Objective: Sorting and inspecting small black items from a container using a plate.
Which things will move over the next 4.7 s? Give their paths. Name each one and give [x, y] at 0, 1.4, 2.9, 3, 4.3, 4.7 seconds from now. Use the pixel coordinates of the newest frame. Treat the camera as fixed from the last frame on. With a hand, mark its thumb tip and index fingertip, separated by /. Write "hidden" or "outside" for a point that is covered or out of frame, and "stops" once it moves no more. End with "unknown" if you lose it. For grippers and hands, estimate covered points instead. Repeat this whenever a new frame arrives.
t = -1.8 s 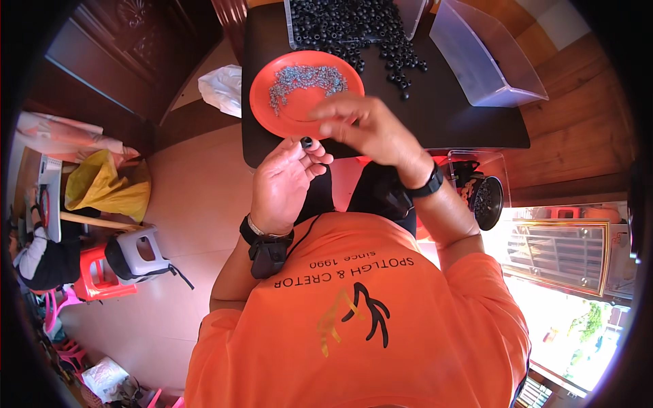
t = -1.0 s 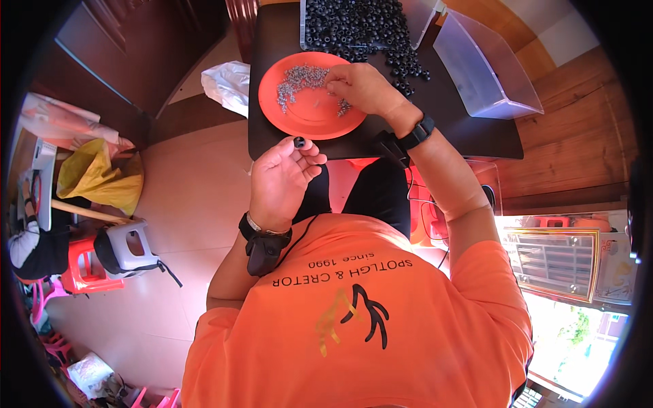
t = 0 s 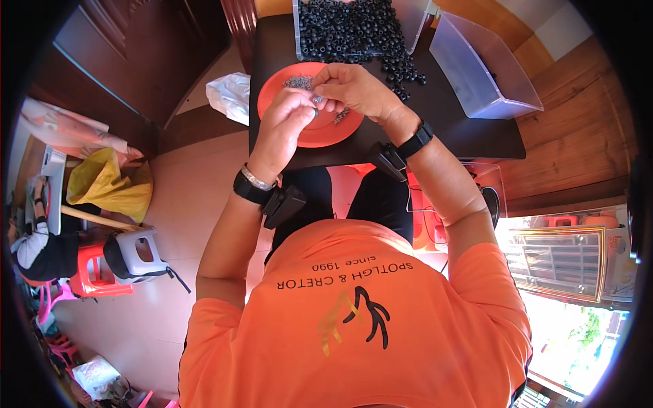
black plastic bead: [314, 111] [317, 112] [314, 108] [315, 108] [266, 95] [261, 99]
left hand: [309, 109]/[315, 108] [313, 113]/[311, 112] [310, 106]/[310, 107] [312, 110]/[310, 109] [256, 93]/[266, 97] [251, 98]/[263, 101]
right hand: [316, 91]/[313, 90] [312, 95]/[310, 96] [320, 89]/[317, 101] [317, 93]/[315, 105] [299, 121]/[294, 118] [295, 125]/[290, 119]

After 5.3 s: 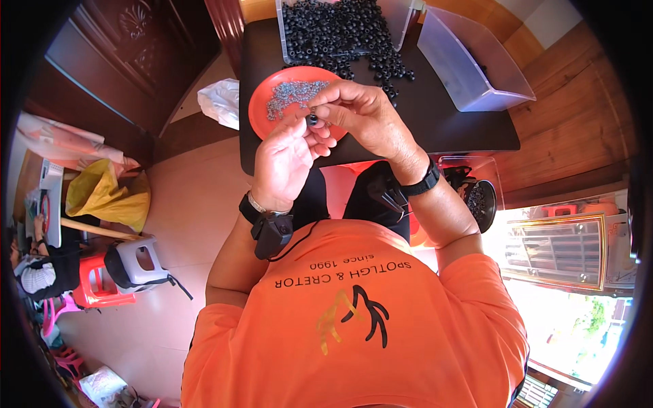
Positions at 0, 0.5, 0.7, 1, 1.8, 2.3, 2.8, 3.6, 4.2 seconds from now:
black plastic bead: [311, 119] [322, 126] [312, 136] [300, 135] [294, 135] [308, 129] [311, 135] [311, 140] [316, 143]
small black plastic insert: hidden hidden hidden hidden hidden [338, 98] [320, 128] [323, 131] [321, 140]
left hand: [294, 119]/[313, 113] [308, 124]/[327, 125] [301, 127]/[321, 124] [288, 134]/[303, 139] [282, 132]/[297, 138] [292, 130]/[311, 136] [295, 133]/[315, 139] [295, 139]/[315, 145] [300, 140]/[319, 141]
right hand: [320, 112]/[312, 107] [333, 125]/[324, 120] [329, 145]/[321, 128] [364, 75]/[359, 67] [359, 61]/[357, 60] [345, 94]/[333, 94] [325, 128]/[313, 125] [333, 126]/[323, 123] [328, 140]/[322, 136]

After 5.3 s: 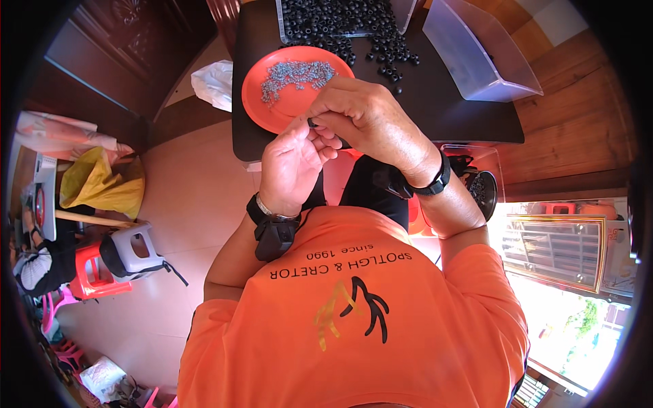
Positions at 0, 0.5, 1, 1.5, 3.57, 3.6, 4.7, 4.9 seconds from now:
left hand: [297, 120]/[319, 121] [296, 116]/[321, 108] [302, 117]/[324, 112] [307, 117]/[330, 118] [286, 131]/[306, 135] [284, 132]/[304, 135] [301, 119]/[320, 115] [299, 123]/[315, 117]
right hand: [324, 120]/[320, 116] [318, 135]/[316, 109] [326, 132]/[327, 112] [332, 122]/[327, 113] [376, 37]/[374, 34] [375, 36]/[373, 34] [323, 127]/[318, 113] [320, 137]/[313, 116]

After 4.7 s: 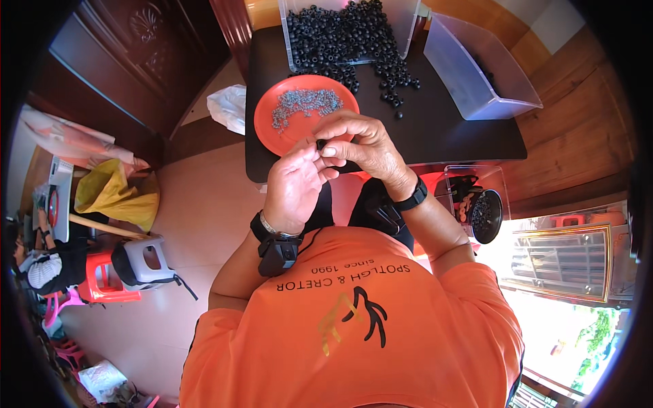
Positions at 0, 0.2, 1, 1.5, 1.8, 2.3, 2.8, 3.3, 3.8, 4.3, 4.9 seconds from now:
black plastic bead: [321, 145] [319, 149] [309, 156] [314, 159] [295, 157] [283, 158] [302, 124] [300, 117] [308, 118] [304, 117] [295, 104]
left hand: [307, 145]/[324, 141] [305, 149]/[319, 143] [296, 152]/[314, 153] [299, 154]/[319, 150] [284, 158]/[299, 161] [273, 158]/[286, 161] [300, 129]/[298, 127] [296, 117]/[296, 117] [305, 118]/[303, 118] [298, 111]/[303, 120] [284, 99]/[295, 106]
right hand: [327, 152]/[321, 139] [324, 161]/[317, 142] [315, 172]/[311, 154] [319, 163]/[318, 157] [321, 130]/[317, 125] [315, 112]/[313, 109] [306, 117]/[305, 121] [303, 112]/[303, 120] [309, 103]/[310, 111] stops

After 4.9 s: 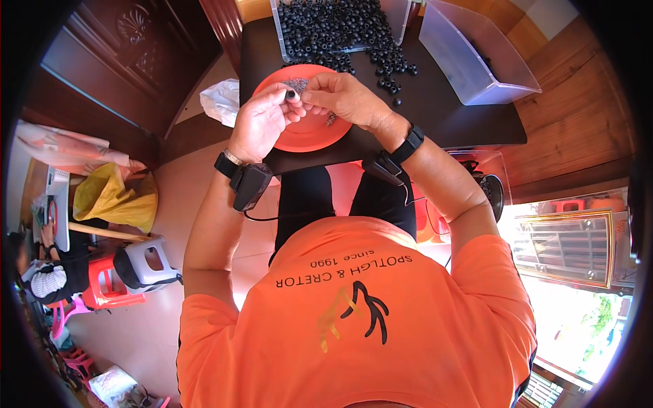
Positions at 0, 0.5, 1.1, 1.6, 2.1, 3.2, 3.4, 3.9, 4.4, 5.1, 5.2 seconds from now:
black plastic bead: [290, 95] [297, 103] [294, 99] [283, 95] [291, 99] [307, 109] [296, 101] [298, 96] [303, 94] [263, 106] [269, 110]
left hand: [278, 90]/[290, 97] [286, 96]/[297, 104] [282, 93]/[294, 101] [272, 92]/[284, 96] [278, 95]/[288, 99] [303, 115]/[300, 112] [289, 98]/[295, 103] [291, 90]/[296, 97] [298, 92]/[300, 98] [251, 104]/[261, 109] [256, 109]/[267, 114]
right hand: [304, 97]/[306, 103] [309, 105]/[312, 104] [308, 106]/[305, 103] [306, 100]/[301, 96] [301, 104]/[299, 101] [303, 98]/[306, 108] [303, 98]/[304, 104] [313, 92]/[308, 89] [308, 89]/[306, 85] [321, 103]/[320, 99] [322, 101]/[317, 98]

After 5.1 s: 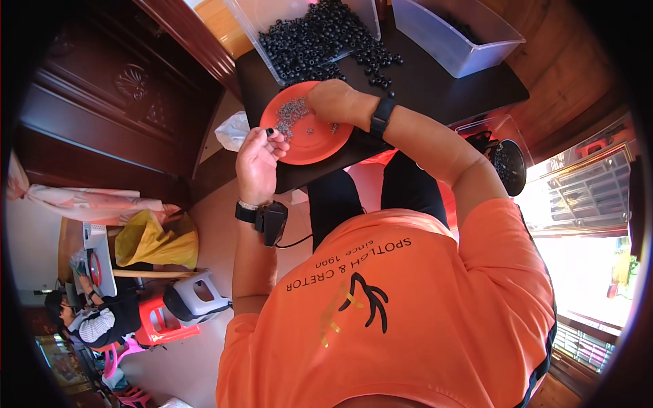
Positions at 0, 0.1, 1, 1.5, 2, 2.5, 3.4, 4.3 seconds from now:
black plastic bead: [269, 132] [275, 133] [279, 138] [278, 142] [276, 144] [298, 133] [301, 138] [294, 146]
left hand: [258, 132]/[269, 134] [264, 135]/[275, 137] [268, 140]/[278, 140] [267, 143]/[278, 144] [267, 145]/[278, 146] [286, 133]/[303, 135] [291, 140]/[305, 141] [283, 147]/[297, 150]
right hand: [323, 115]/[321, 111] [323, 113]/[319, 111] [324, 113]/[319, 108] [319, 116]/[310, 111] [310, 122]/[305, 119] [298, 126]/[294, 128] [326, 105]/[317, 100] [341, 65]/[336, 64]

